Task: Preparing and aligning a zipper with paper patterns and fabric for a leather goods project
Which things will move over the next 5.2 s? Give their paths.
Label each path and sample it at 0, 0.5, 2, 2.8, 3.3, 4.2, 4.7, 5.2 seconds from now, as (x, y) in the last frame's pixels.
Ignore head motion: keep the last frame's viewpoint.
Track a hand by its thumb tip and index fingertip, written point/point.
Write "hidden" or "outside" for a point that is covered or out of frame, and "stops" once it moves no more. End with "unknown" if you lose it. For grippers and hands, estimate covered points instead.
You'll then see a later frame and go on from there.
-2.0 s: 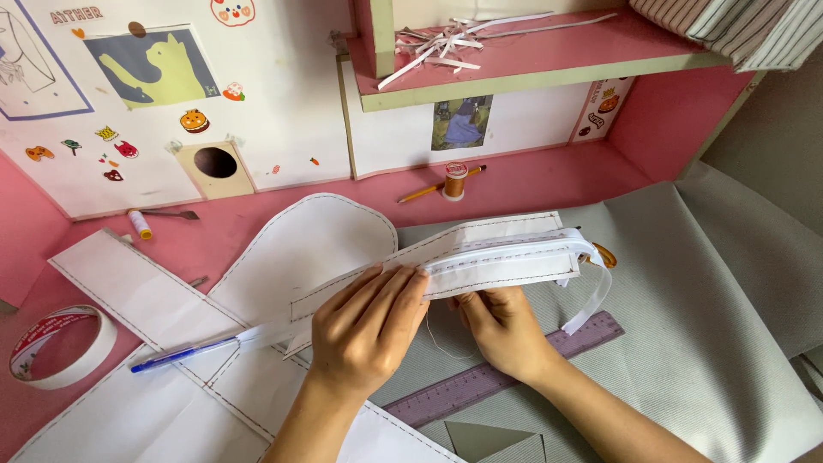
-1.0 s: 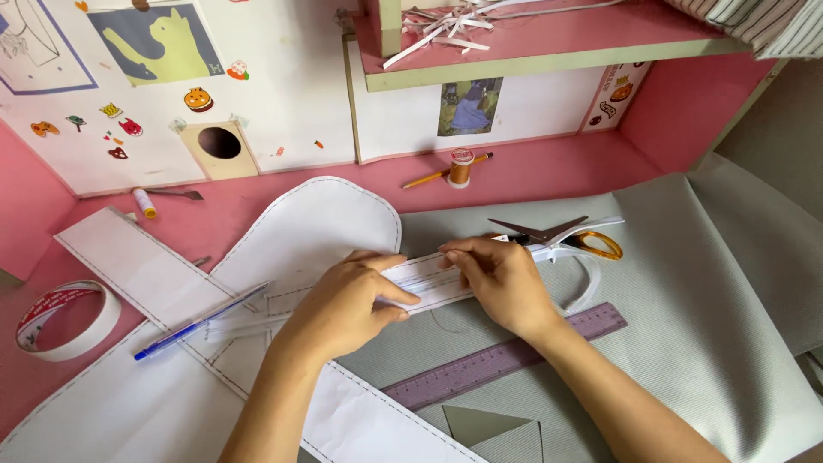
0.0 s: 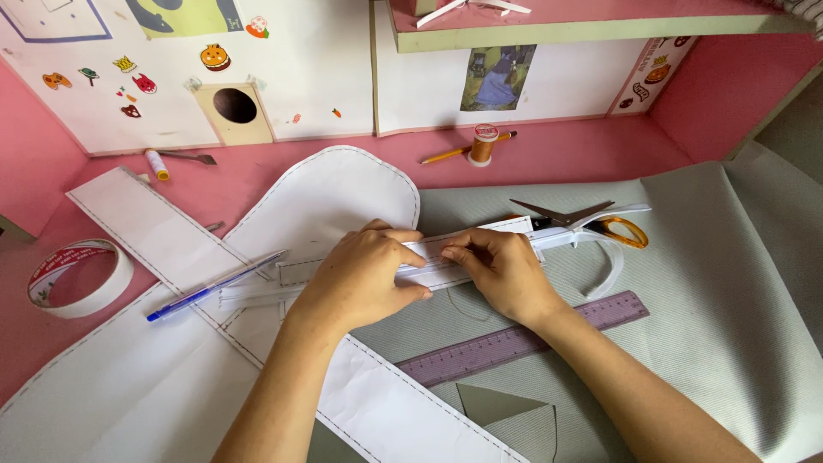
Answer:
grey paper-backed fabric panel with white zipper: (418, 265) (414, 259) (417, 249) (414, 245) (415, 246) (420, 251) (446, 257) (440, 230)
left hand: (420, 291)/(424, 268) (418, 283)/(408, 289) (421, 255)/(415, 268) (422, 249)/(417, 258) (423, 248)/(419, 257) (423, 256)/(425, 259) (436, 262)/(445, 270) (437, 229)/(445, 230)
right hand: (448, 251)/(444, 254) (450, 250)/(451, 257) (457, 248)/(449, 237) (459, 257)/(441, 256) (460, 255)/(442, 254) (461, 263)/(445, 261) (466, 259)/(464, 266) (458, 238)/(448, 252)

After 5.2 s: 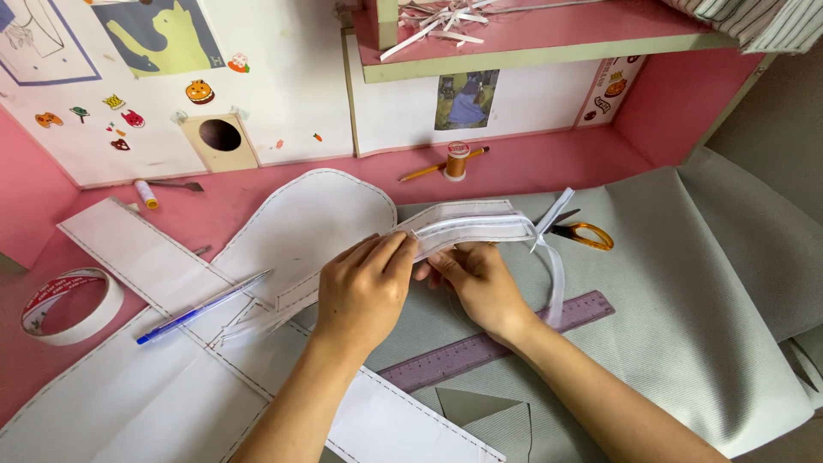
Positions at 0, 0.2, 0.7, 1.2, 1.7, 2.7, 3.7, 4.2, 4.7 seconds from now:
grey paper-backed fabric panel with white zipper: (411, 244) (418, 248) (399, 249) (419, 286) (412, 280) (396, 283) (398, 288) (408, 296) (408, 296)
sewing needle with thread: hidden hidden hidden (433, 282) (388, 228) hidden (298, 242) (353, 230) (423, 255)
left hand: (407, 244)/(415, 244) (416, 251)/(421, 252) (379, 259)/(399, 259) (427, 287)/(434, 284) (372, 219)/(375, 224) (360, 251)/(339, 272) (308, 243)/(309, 255) (344, 238)/(352, 192) (426, 261)/(414, 209)
right hand: (430, 251)/(421, 264) (435, 257)/(428, 257) (533, 202)/(537, 197) (480, 238)/(461, 206) (456, 253)/(446, 218) (454, 252)/(446, 220) (452, 256)/(445, 221) (455, 244)/(444, 235) (433, 260)/(419, 246)

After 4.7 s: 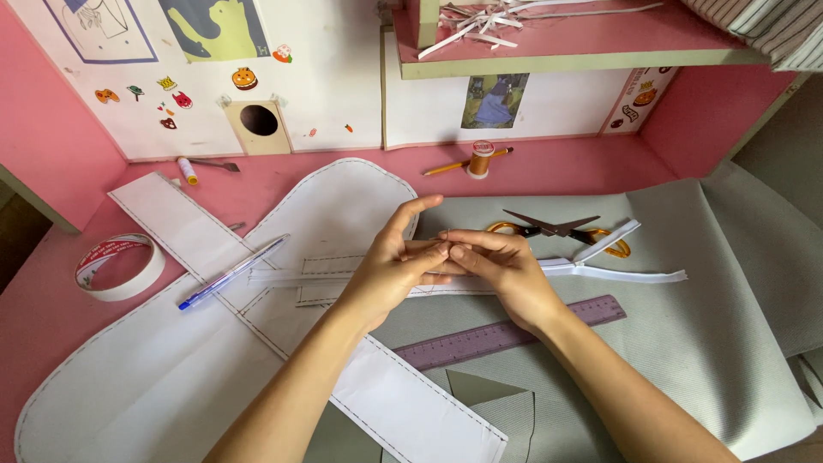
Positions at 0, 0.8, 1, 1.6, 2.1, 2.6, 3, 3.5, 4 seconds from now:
sewing needle with thread: (445, 243) (466, 237) (469, 245) (492, 231) (461, 244) (483, 229) (475, 232) (563, 189) (600, 197)
left hand: (448, 248)/(440, 199) (438, 239)/(445, 226) (443, 256)/(450, 254) (440, 244)/(448, 217) (444, 255)/(445, 260) (453, 269)/(466, 237) (451, 243)/(460, 246) (452, 265)/(464, 245) (419, 278)/(427, 272)
right hand: (455, 248)/(442, 235) (523, 206)/(517, 205) (523, 204)/(518, 202) (475, 224)/(476, 226) (473, 227)/(471, 231) (504, 212)/(501, 214) (504, 211)/(502, 213) (555, 195)/(550, 191) (619, 200)/(629, 201)

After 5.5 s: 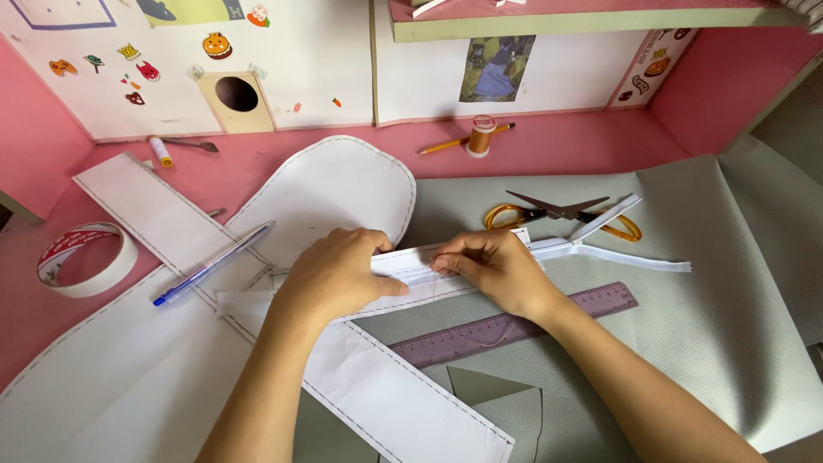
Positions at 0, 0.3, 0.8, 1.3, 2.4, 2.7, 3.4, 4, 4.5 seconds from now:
grey paper-backed fabric panel with white zipper: (405, 278) (405, 279) (411, 279) (398, 279) (393, 237) (449, 250) (469, 300) (471, 309) (474, 314)
left hand: (404, 292)/(387, 259) (419, 303)/(412, 262) (414, 304)/(421, 290) (357, 289)/(335, 262) (348, 190)/(339, 146) (316, 171)/(336, 159) (395, 196)/(404, 192) (437, 219)/(448, 223) (443, 222)/(450, 234)
right hand: (437, 261)/(432, 263) (436, 256)/(432, 261) (434, 260)/(430, 260) (442, 275)/(437, 279) (425, 305)/(426, 248) (445, 261)/(463, 280) (462, 241)/(454, 233) (475, 231)/(488, 241) (474, 225)/(470, 233)

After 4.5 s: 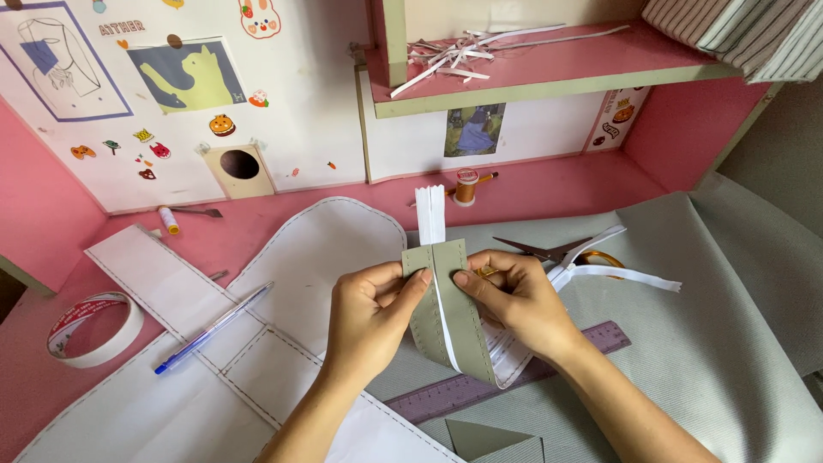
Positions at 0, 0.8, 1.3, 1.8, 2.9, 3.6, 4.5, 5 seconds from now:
grey paper-backed fabric panel with white zipper: (463, 365) (469, 374) (473, 363) (442, 325) (418, 319) (430, 357) (451, 371) (456, 357)
left hand: (427, 277)/(435, 288) (446, 282)/(449, 302) (482, 336)/(471, 332) (441, 346)/(448, 323) (418, 308)/(425, 310) (420, 347)/(421, 299) (416, 316)/(427, 285) (421, 309)/(427, 284)
right hand: (457, 277)/(455, 285) (458, 276)/(468, 294) (473, 260)/(474, 268) (552, 214)/(555, 235) (456, 314)/(439, 298) (490, 246)/(487, 266) (507, 281)/(503, 281) (619, 272)/(625, 281)

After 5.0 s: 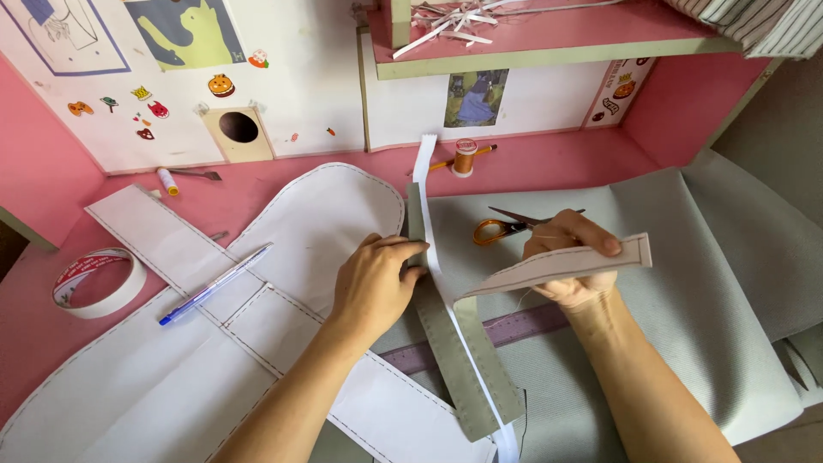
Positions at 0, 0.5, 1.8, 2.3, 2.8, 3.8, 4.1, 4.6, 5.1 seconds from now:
left hand: (418, 271)/(424, 248) (435, 314)/(435, 269) (434, 316)/(458, 243) (436, 317)/(446, 254) (436, 321)/(444, 267) (435, 321)/(443, 270) (436, 320)/(443, 265) (432, 322)/(433, 256) (451, 275)/(434, 249)
right hand: (609, 237)/(614, 246) (460, 237)/(458, 219) (467, 298)/(460, 275) (471, 300)/(449, 288) (472, 324)/(468, 318) (459, 309)/(454, 294) (457, 306)/(465, 296) (458, 304)/(462, 290) (455, 303)/(471, 272)

